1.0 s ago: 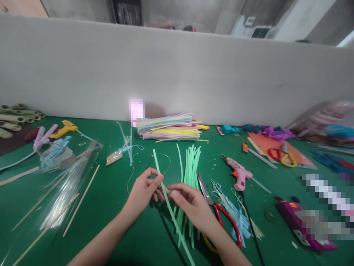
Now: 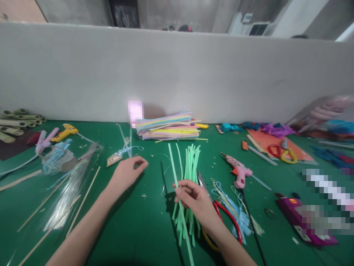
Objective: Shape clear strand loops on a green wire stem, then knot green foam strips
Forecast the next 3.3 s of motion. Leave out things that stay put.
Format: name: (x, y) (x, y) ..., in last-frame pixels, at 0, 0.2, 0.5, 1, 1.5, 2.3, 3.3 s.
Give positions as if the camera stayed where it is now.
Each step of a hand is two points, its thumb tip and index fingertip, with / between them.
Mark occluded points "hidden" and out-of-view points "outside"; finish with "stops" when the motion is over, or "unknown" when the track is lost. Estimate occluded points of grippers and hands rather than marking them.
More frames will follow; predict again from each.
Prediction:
single green foam strip: (179, 198) (182, 197) (184, 193) (189, 187) (239, 184) hidden (179, 177)
green wire stem with clear strand: (145, 167) (149, 166) (152, 166) (149, 149) (140, 173) (150, 179) (163, 173)
left hand: (147, 159)/(144, 160) (158, 156)/(154, 152) (160, 154)/(155, 150) (152, 125)/(151, 129) (145, 132)/(142, 138) (156, 154)/(158, 125) (160, 165)/(166, 164)
right hand: (174, 187)/(173, 188) (177, 184)/(174, 182) (179, 181)/(178, 183) (197, 166)/(186, 172) (281, 132)/(205, 118) (201, 154)/(189, 163) (164, 173)/(181, 176)

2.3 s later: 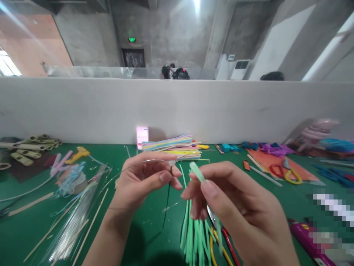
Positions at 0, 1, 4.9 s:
single green foam strip: (211, 203) (187, 191) (172, 188)
green wire stem with clear strand: (168, 194) (177, 190) hidden
left hand: (170, 176)/(172, 158) (174, 184)/(180, 183) (155, 211)/(175, 181)
right hand: (199, 177)/(193, 182) (178, 189)/(188, 190) (162, 191)/(169, 187)

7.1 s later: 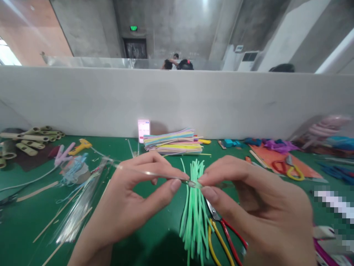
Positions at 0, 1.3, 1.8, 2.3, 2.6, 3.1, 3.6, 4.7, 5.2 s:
single green foam strip: (199, 186) (217, 184) (197, 192) (203, 210) (205, 208) (191, 176) (204, 147) (176, 156) (149, 159)
green wire stem with clear strand: (169, 178) (170, 184) (173, 187) (171, 199) (172, 203) (161, 186) (169, 197) hidden hidden
left hand: (178, 181)/(189, 182) (180, 181)/(189, 188) (187, 188)/(189, 198) (196, 204)/(198, 219) (198, 213)/(202, 227) (182, 189)/(183, 203) (192, 210)/(189, 222) (183, 183)/(184, 187) (162, 150)/(161, 154)
right hand: (198, 185)/(202, 188) (200, 186)/(201, 190) (197, 190)/(196, 197) (198, 207)/(207, 214) (197, 225)/(200, 202) (194, 144)/(188, 145) (197, 147)/(192, 133) (181, 166)/(172, 145) (200, 205)/(190, 202)

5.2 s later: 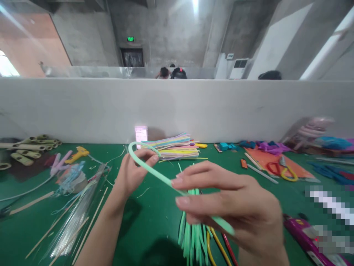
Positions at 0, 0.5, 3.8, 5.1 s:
single green foam strip: (145, 166) (158, 194) (173, 172) (140, 246)
left hand: (158, 156)/(157, 160) (145, 151)/(146, 153) (174, 174)/(173, 166) (143, 141)/(145, 148)

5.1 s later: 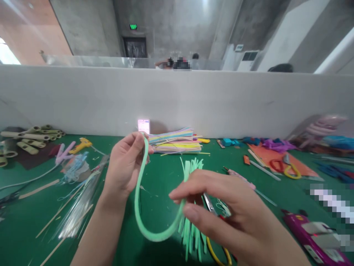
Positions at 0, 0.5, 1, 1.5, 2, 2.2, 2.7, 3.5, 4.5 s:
single green foam strip: (145, 232) (175, 199) (186, 211) (197, 218) (240, 143) (244, 145) (230, 102) (271, 116) (240, 186)
green wire stem with clear strand: (141, 181) hidden hidden hidden hidden hidden (160, 178) hidden hidden
left hand: (147, 131)/(149, 139) (165, 144)/(167, 151) (170, 152)/(174, 159) (184, 168)/(184, 181) (192, 181)/(185, 187) (199, 199)/(194, 203) (177, 152)/(177, 162) (195, 163)/(195, 170) (175, 149)/(179, 147)
right hand: (185, 202)/(173, 201) (187, 167)/(190, 169) (212, 173)/(211, 170) (199, 149)/(201, 160) (269, 122)/(265, 127) (265, 123)/(265, 127) (188, 162)/(193, 135) (198, 159)/(202, 168) (192, 148)/(182, 145)

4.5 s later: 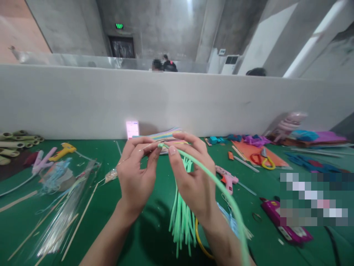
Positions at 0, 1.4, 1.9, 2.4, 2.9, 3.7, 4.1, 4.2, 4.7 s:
single green foam strip: (216, 180) (153, 203) (155, 200) (138, 190) (150, 169) (139, 148) (141, 141) (142, 136) (164, 165)
green wire stem with clear strand: hidden (143, 175) (154, 167) (160, 165) (176, 153) (162, 157) (161, 155) (158, 156) (145, 164)
left hand: (159, 149)/(163, 147) (140, 138)/(141, 135) (153, 143)/(155, 140) (154, 146)/(159, 140) (156, 178)/(153, 179) (160, 152)/(163, 153) (153, 154)/(152, 150) (151, 160)/(149, 154) (142, 147)/(139, 145)
right hand: (174, 147)/(165, 146) (201, 154)/(200, 150) (153, 171)/(154, 168) (156, 161)/(160, 164) (174, 148)/(176, 150) (159, 158)/(160, 158) (158, 157)/(151, 158) (157, 158)/(151, 157) (166, 171)/(160, 169)

